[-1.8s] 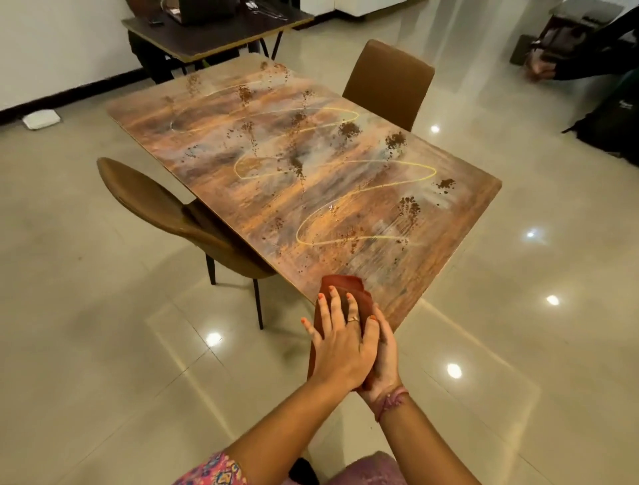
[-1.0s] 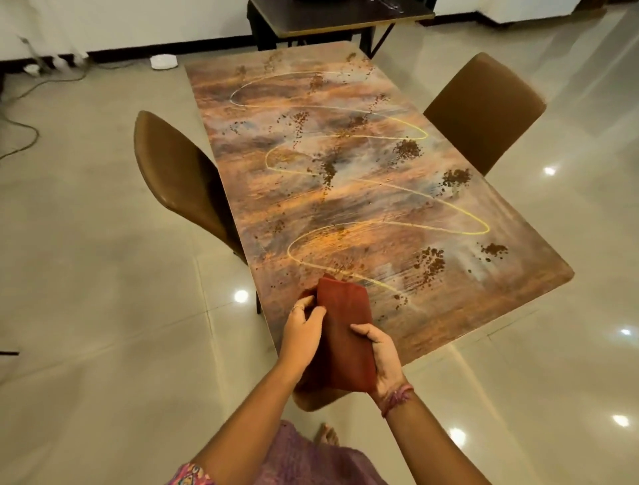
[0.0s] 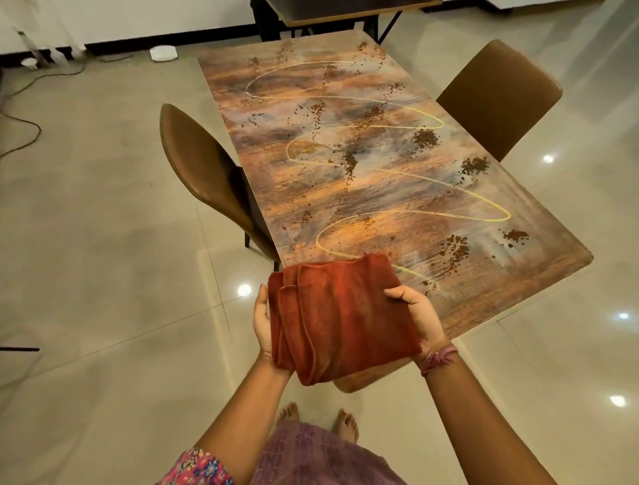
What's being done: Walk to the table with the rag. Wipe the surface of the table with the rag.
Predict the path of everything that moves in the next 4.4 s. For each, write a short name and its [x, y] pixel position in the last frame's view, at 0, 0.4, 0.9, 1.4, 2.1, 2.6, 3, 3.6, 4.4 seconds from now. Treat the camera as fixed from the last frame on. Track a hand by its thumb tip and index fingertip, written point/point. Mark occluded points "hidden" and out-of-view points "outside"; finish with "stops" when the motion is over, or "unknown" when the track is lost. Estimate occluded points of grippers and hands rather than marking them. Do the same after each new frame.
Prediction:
rust-red rag: [341, 317] [320, 323] [319, 326] [344, 336] [347, 337] [349, 296] [352, 342] [345, 339] [375, 289]
left hand: [277, 290]/[299, 297] [292, 324]/[277, 283] [300, 297]/[323, 295] [319, 291]/[325, 296] [290, 313]/[320, 319] [284, 314]/[320, 321] [282, 313]/[319, 323] [281, 318]/[315, 321] [285, 319]/[318, 322]
right hand: [377, 291]/[367, 288] [290, 309]/[306, 279] [345, 293]/[349, 281] [343, 329]/[340, 317] [329, 363]/[322, 330] [326, 304]/[324, 280] [339, 359]/[326, 332] [330, 360]/[318, 333] [353, 293]/[356, 270]

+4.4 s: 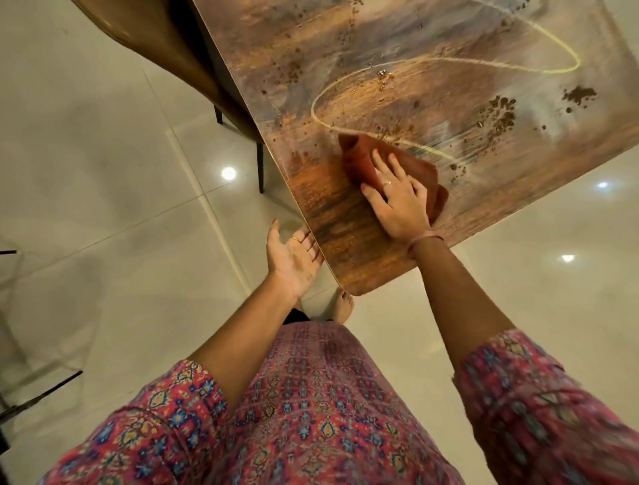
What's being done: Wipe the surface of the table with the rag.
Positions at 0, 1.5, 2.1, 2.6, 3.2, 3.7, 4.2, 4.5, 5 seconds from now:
rust-red rag: [392, 178] [432, 182] [434, 176] [426, 197] [462, 186] [395, 243] [400, 178] [379, 209] [423, 222]
left hand: [279, 220]/[319, 221] [305, 225]/[331, 235] [305, 226]/[333, 238] [303, 237]/[333, 245] [333, 269]/[351, 263] [341, 280]/[359, 259] [340, 280]/[356, 262] [338, 278]/[361, 261] [335, 283]/[358, 263]
right hand: [363, 184]/[367, 153] [410, 190]/[414, 158] [409, 180]/[419, 151] [409, 212]/[406, 180] [451, 203]/[441, 169] [389, 275]/[370, 245] [380, 198]/[377, 162] [375, 229]/[353, 207] [423, 248]/[399, 222]

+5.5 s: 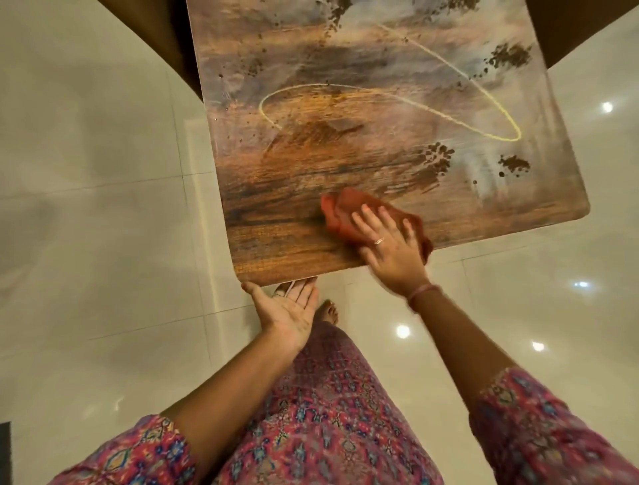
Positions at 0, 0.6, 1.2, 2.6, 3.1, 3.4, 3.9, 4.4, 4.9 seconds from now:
rust-red rag: [375, 226] [460, 196] [488, 186] [456, 213] [531, 176] [540, 176] [562, 196] [564, 164] [555, 120]
left hand: [248, 277]/[296, 274] [360, 257]/[386, 262] [388, 256]/[401, 257] [389, 256]/[414, 255] [471, 264]/[470, 249] [485, 246]/[489, 239] [500, 247]/[494, 231] [506, 248]/[498, 230] [500, 230]/[506, 226]
right hand: [363, 246]/[357, 213] [444, 213]/[440, 184] [475, 203]/[468, 176] [436, 225]/[428, 195] [509, 174]/[515, 153] [523, 183]/[514, 162] [548, 200]/[539, 179] [552, 164]/[550, 143] [540, 116]/[541, 98]

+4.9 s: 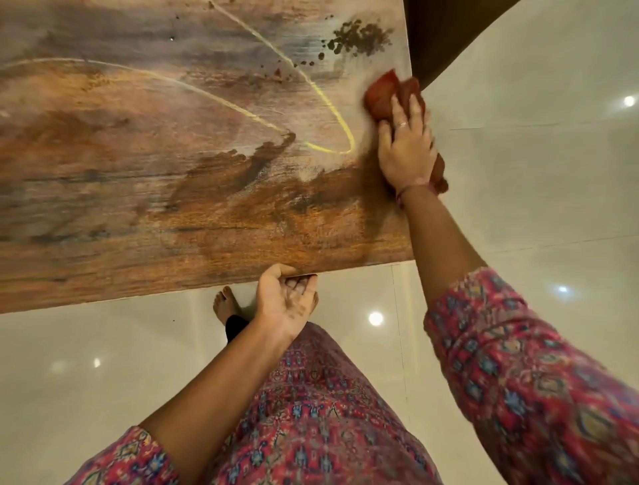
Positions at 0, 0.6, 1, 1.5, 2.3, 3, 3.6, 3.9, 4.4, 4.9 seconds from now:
rust-red rag: [405, 130] [361, 169] [393, 132] [329, 135] [263, 191] [357, 191] [341, 140] [371, 35] [376, 74] [379, 139]
left hand: [298, 268]/[297, 265] [232, 269]/[294, 268] [217, 279]/[278, 270] [219, 277]/[280, 267] [218, 277]/[282, 260] [220, 280]/[275, 264] [218, 279]/[267, 272] [217, 280]/[266, 272] [217, 282]/[260, 276] [218, 281]/[256, 272]
right hand: [383, 124]/[392, 99] [337, 166]/[341, 137] [371, 126]/[379, 99] [306, 144]/[295, 119] [239, 205]/[230, 174] [329, 200]/[329, 170] [316, 154]/[306, 126] [351, 32]/[353, 7] [351, 75]/[356, 47] [354, 139]/[363, 115]

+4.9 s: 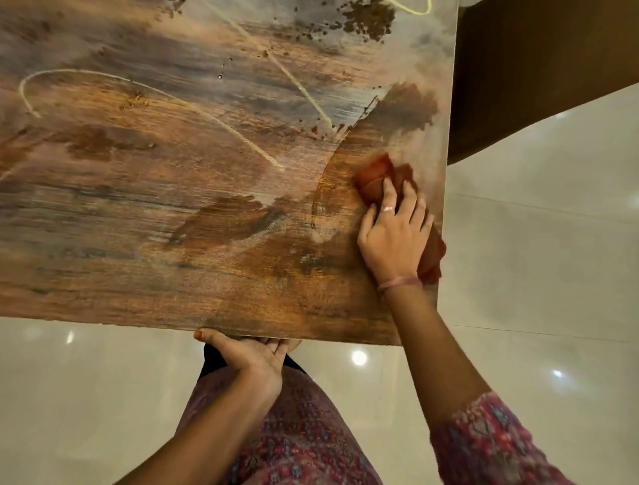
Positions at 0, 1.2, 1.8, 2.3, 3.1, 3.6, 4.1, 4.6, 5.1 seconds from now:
rust-red rag: [400, 216] [348, 174] [302, 181] [215, 248] [299, 148] [212, 138] [56, 205] [3, 157] [105, 48]
left hand: [199, 328]/[243, 317] [200, 328]/[253, 318] [167, 326]/[219, 309] [40, 312]/[125, 302] outside/[73, 305] outside/[58, 301] outside outside outside
right hand: [374, 211]/[389, 188] [322, 181]/[313, 151] [271, 186]/[266, 157] [184, 260]/[176, 226] [275, 127]/[299, 111] [182, 135]/[192, 105] [15, 222]/[6, 191] outside [69, 34]/[92, 10]

